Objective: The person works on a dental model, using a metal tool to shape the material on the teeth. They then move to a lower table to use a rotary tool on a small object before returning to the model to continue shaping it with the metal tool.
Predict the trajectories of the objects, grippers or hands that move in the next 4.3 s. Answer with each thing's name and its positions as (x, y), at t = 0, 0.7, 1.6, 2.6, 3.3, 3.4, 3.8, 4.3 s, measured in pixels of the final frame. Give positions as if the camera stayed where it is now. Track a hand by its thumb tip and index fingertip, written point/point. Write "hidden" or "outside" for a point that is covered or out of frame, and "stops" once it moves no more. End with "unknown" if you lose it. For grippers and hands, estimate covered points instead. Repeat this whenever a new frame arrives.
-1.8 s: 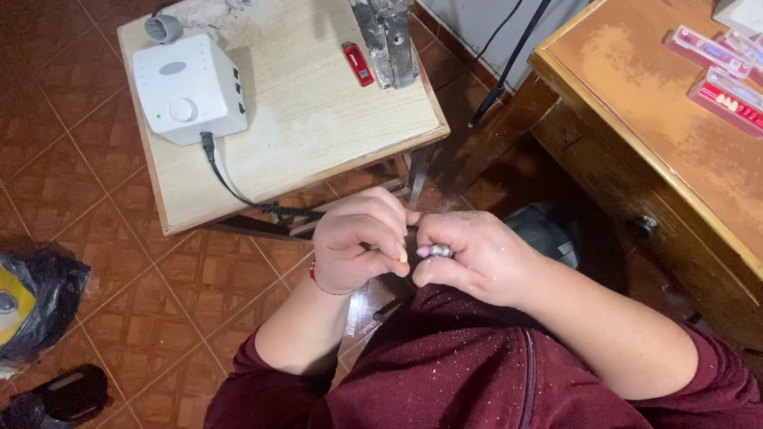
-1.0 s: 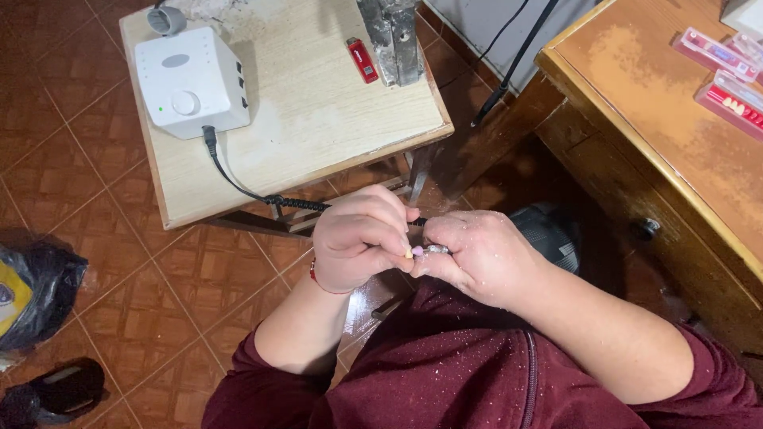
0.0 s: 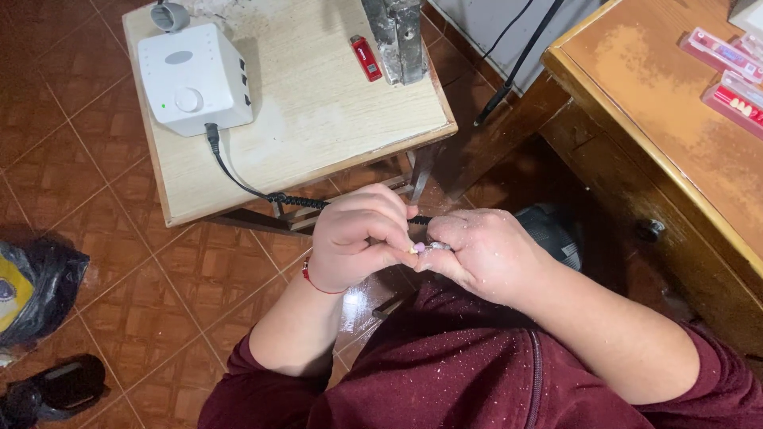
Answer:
dark rotary handpiece with pink bit: (442, 245) (441, 248) (443, 243) (443, 241) (463, 228) (473, 222) (466, 223) (474, 186)
small artificial tooth: (412, 249) (411, 253) (413, 250) (413, 248) (414, 241) (418, 236) (428, 237) hidden
left hand: (420, 264)/(405, 248) (417, 265)/(404, 252) (418, 259)/(404, 248) (422, 256)/(405, 246) (419, 247)/(408, 241) (418, 246)/(411, 237) (430, 250)/(423, 236) (351, 142)/(347, 139)
right hand: (420, 260)/(440, 251) (420, 262)/(439, 251) (418, 256)/(442, 242) (418, 257)/(447, 240) (425, 244)/(442, 237) (431, 236)/(424, 230) (437, 239)/(431, 237) (455, 191)/(456, 189)

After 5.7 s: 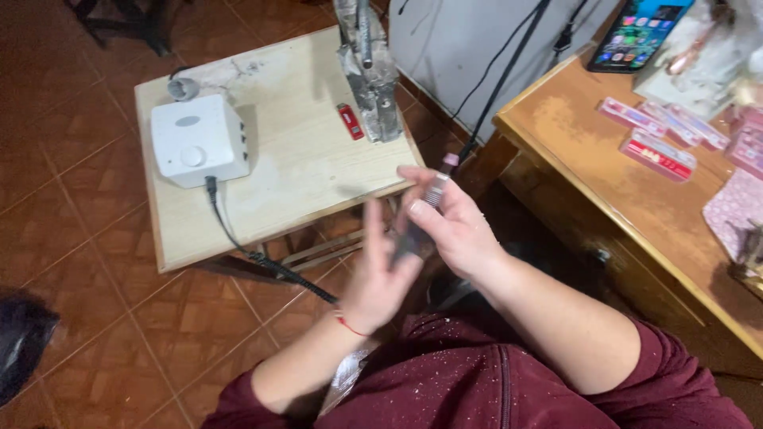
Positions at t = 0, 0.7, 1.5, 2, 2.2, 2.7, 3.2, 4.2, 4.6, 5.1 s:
dark rotary handpiece with pink bit: (422, 214) (298, 186) (298, 186) (298, 186) (298, 186) hidden hidden hidden hidden hidden
dental model on hinged articulator: hidden outside outside outside outside outside outside outside (756, 261) (759, 267)
left hand: (415, 258)/(371, 198) (455, 251)/(466, 212) (359, 208)/(360, 196) (291, 184)/(284, 189) (237, 213)/(236, 216) (568, 185)/(567, 178) (615, 186)/(624, 183) (714, 230)/(746, 201) (750, 234)/(748, 233) (759, 269)/(757, 276)
right hand: (416, 200)/(403, 180) (432, 278)/(430, 246) (508, 262)/(510, 239) (564, 348)/(566, 334) (646, 373)/(654, 360) outside outside outside outside outside

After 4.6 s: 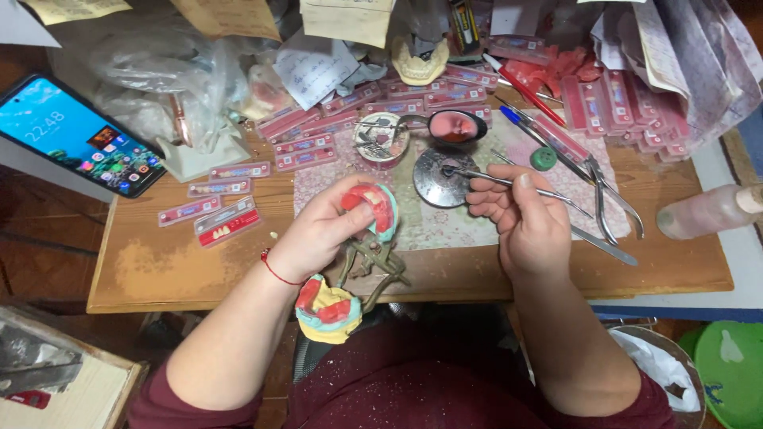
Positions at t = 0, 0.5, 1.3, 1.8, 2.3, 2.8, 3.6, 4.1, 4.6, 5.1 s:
dental model on hinged articulator: (352, 262) (359, 262) (349, 277) (340, 275) (332, 275) (331, 274) (340, 274) stops
metal wax carving tool: (515, 185) (515, 185) (527, 152) (532, 177) (445, 253) (472, 253) (511, 190) stops
left hand: (371, 206)/(383, 192) (397, 226)/(417, 215) (390, 246)/(411, 233) stops
right hand: (526, 175)/(496, 169) (527, 179)/(499, 169) (550, 142)/(517, 143) (555, 170)/(522, 170) (483, 255)/(455, 253) (490, 256)/(468, 259) (522, 183)/(496, 177) (528, 182)/(501, 177) stops

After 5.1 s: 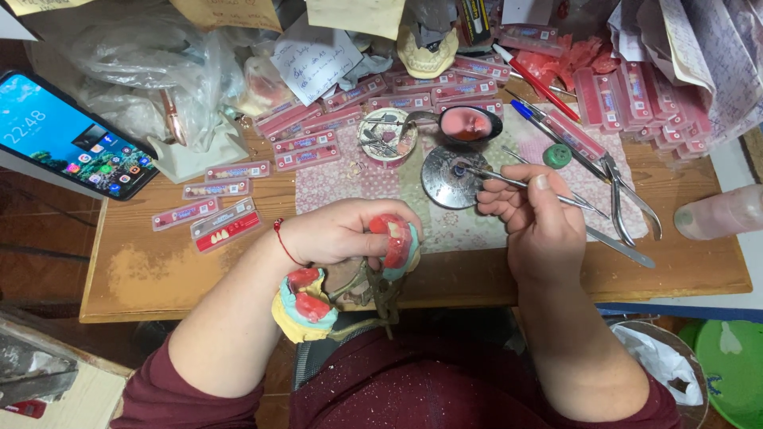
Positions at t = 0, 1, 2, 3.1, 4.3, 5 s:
metal wax carving tool: (525, 185) (472, 258) (474, 255) (544, 162) (522, 182) (476, 254)
right hand: (542, 178)/(512, 171) (446, 256)/(457, 254) (445, 253)/(456, 254) (512, 154)/(522, 147) (511, 173)/(504, 167) (455, 253)/(467, 248)

